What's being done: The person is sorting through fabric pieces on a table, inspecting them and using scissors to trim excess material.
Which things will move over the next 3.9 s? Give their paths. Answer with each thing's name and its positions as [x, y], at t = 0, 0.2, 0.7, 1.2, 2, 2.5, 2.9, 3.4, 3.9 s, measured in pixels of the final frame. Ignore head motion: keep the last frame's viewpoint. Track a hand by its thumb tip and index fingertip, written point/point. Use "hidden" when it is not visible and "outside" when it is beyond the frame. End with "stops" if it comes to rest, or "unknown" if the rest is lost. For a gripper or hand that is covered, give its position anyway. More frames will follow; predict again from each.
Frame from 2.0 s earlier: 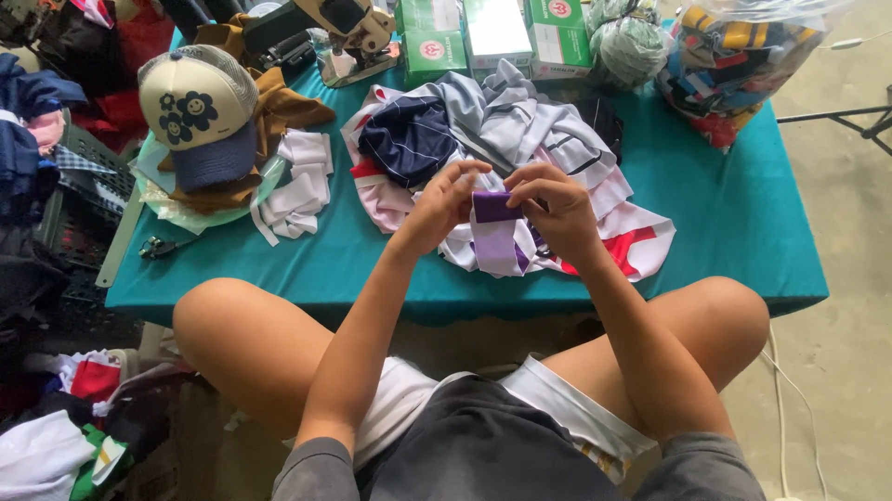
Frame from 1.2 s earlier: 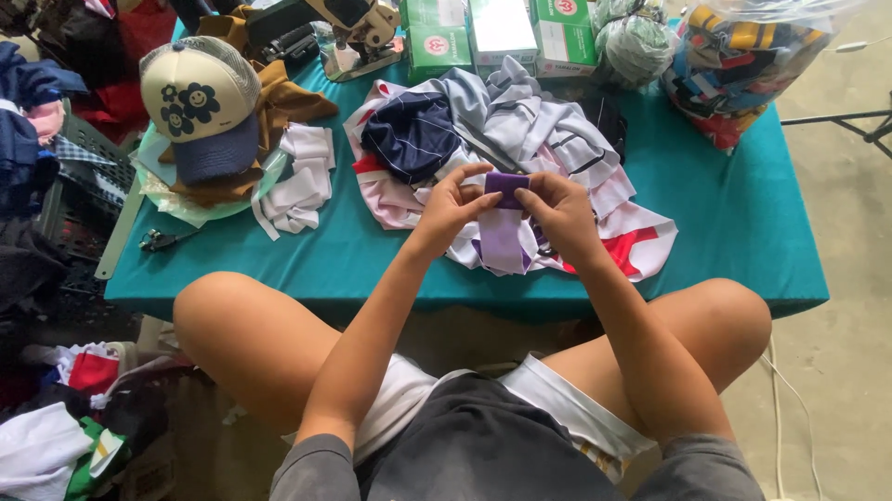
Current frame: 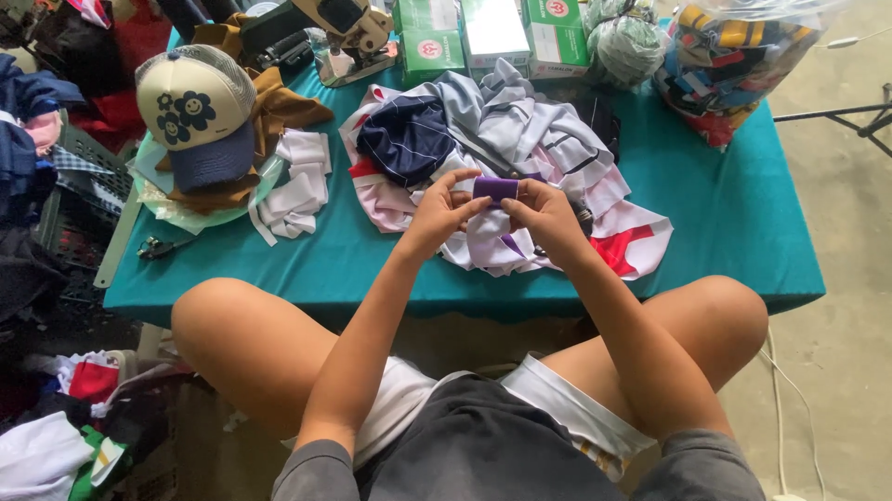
left hand: [487, 203]/[479, 170] [484, 201]/[479, 170] [486, 197]/[483, 162] [483, 188]/[476, 143] [491, 188]/[494, 183] [488, 186]/[490, 180] [489, 207]/[485, 192] [462, 182]/[482, 170] [493, 202]/[487, 170]
right hand: [499, 201]/[497, 194] [506, 194]/[501, 192] [528, 170]/[505, 185] [518, 192]/[507, 178] [512, 188]/[531, 145] [502, 194]/[501, 173] [509, 198]/[505, 194] [530, 198]/[512, 186] [508, 195]/[509, 172]

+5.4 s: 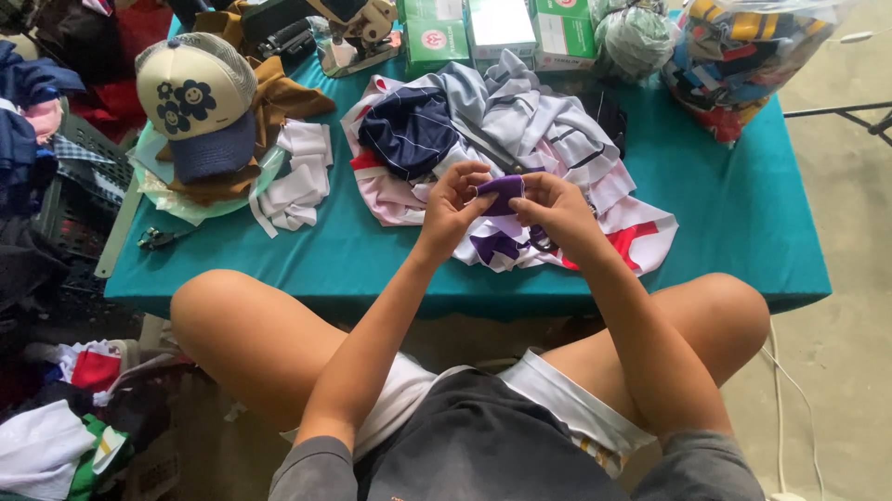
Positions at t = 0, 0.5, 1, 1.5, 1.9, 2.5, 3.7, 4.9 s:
left hand: [495, 195]/[487, 167] [505, 207]/[504, 178] [521, 227]/[514, 178] [494, 191]/[502, 188] [490, 191]/[492, 187] [491, 186]/[496, 190] [488, 201]/[501, 184] [499, 198]/[495, 190]
right hand: [510, 205]/[512, 184] [514, 193]/[516, 168] [519, 192]/[525, 172] [507, 195]/[508, 195] [509, 188]/[509, 174] [509, 191]/[506, 198] [524, 187]/[512, 186] [507, 199]/[505, 197]

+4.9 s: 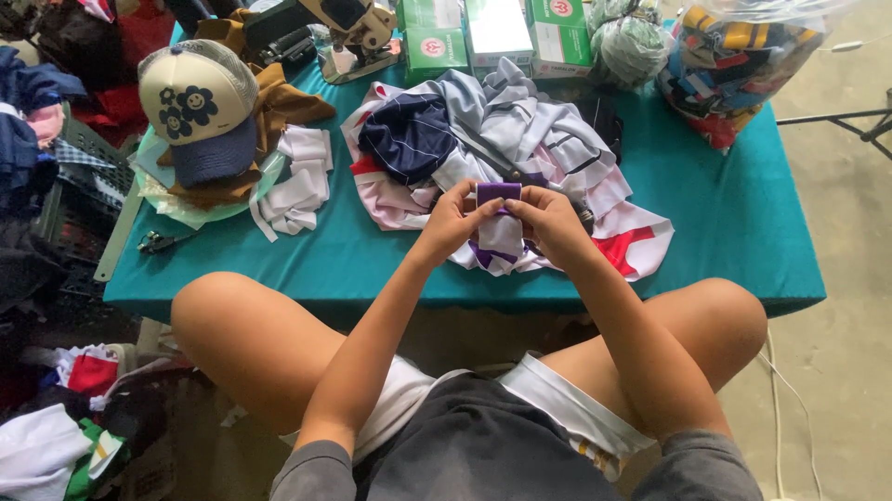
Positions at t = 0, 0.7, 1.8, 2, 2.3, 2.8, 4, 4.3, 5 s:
purple and white fabric strip roll: [499, 198] [514, 192] [501, 188] [502, 153] [620, 36] [599, 92] [516, 171] [520, 166] [501, 158]
left hand: [498, 202]/[494, 194] [488, 197]/[496, 186] [493, 201]/[489, 183] [503, 184]/[493, 140] [495, 189]/[496, 186] [495, 191]/[494, 131] [494, 155]/[511, 133] [509, 171]/[512, 152] [490, 156]/[496, 142]
right hand: [505, 202]/[503, 201] [536, 186]/[521, 183] [504, 197]/[503, 192] [514, 170]/[510, 156] [624, 62]/[627, 49] [600, 119]/[600, 102] [542, 166]/[527, 152] [534, 164]/[536, 138] [525, 159]/[515, 135]

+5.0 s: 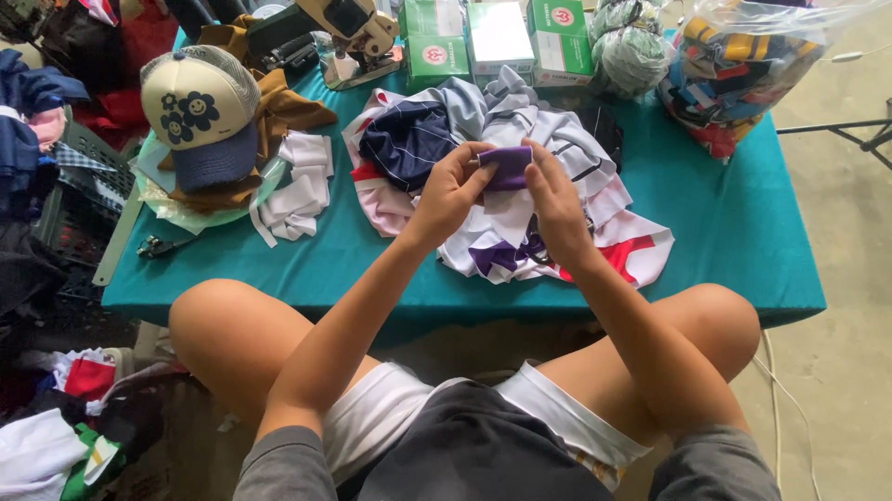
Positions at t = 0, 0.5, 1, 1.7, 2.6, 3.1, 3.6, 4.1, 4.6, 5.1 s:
purple and white fabric strip roll: [505, 168] [497, 173] [514, 186] [501, 172] [507, 180] [497, 179] [511, 189] [514, 181] [498, 174] [490, 170]
left hand: [494, 166]/[500, 152] [497, 188]/[494, 167] [490, 183]/[506, 149] [497, 169]/[507, 163] [504, 178]/[502, 144] [496, 183]/[495, 178] [495, 182]/[503, 165] [504, 189]/[515, 175] [483, 168]/[495, 157] [479, 163]/[488, 159]
right hand: [529, 170]/[519, 146] [513, 187]/[510, 182] [531, 182]/[527, 165] [533, 181]/[552, 127] [516, 184]/[519, 175] [518, 176]/[498, 190] [540, 172]/[523, 163] [526, 181]/[534, 152] [504, 203]/[528, 136] [506, 193]/[505, 166]

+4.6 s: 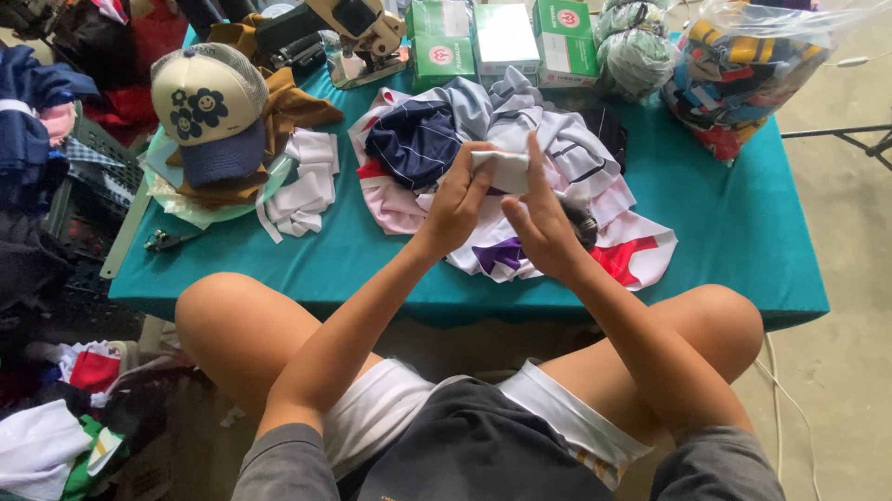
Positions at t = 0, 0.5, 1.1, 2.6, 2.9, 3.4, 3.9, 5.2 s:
purple and white fabric strip roll: [502, 171] [493, 168] [505, 176] [495, 181] [487, 180] [491, 193] [501, 191] [494, 181]
left hand: [486, 165]/[499, 155] [482, 161]/[492, 157] [492, 187]/[498, 166] [486, 172]/[491, 168] [480, 167]/[487, 164] [486, 181]/[483, 181] [486, 180]/[493, 180] [490, 182]/[490, 171]
right hand: [507, 200]/[531, 134] [509, 191]/[508, 164] [515, 185]/[516, 176] [497, 195]/[512, 145] [489, 197]/[509, 137] [505, 193]/[501, 194] [525, 175]/[510, 172] [500, 189]/[501, 184]

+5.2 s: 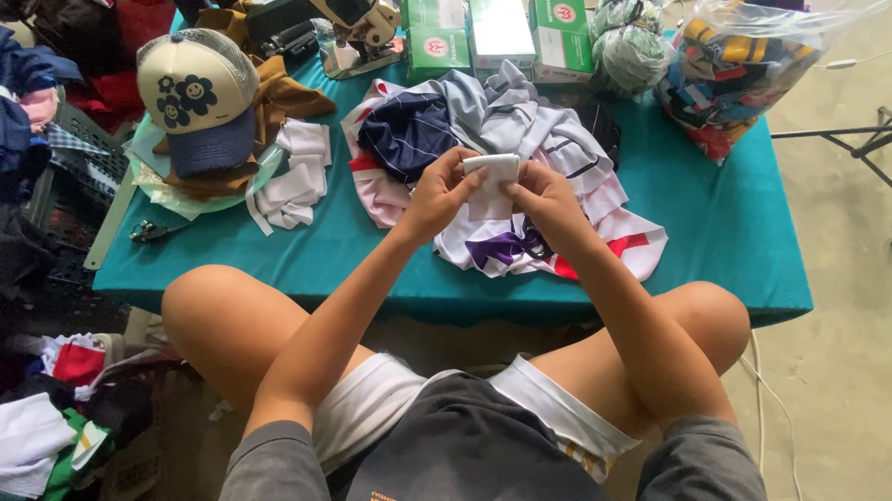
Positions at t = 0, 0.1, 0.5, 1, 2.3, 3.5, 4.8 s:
purple and white fabric strip roll: [491, 174] [492, 172] [489, 173] [488, 182] [489, 182] [497, 192] [512, 222]
left hand: [487, 175]/[487, 164] [490, 181]/[487, 164] [481, 175]/[482, 159] [482, 176]/[486, 170] [488, 174]/[486, 168] [495, 193]/[491, 170] [505, 206]/[500, 217]
right hand: [497, 183]/[497, 177] [499, 180]/[499, 176] [498, 185]/[498, 176] [491, 189]/[504, 149] [495, 192]/[499, 178] [503, 180]/[501, 185] [524, 220]/[518, 218]

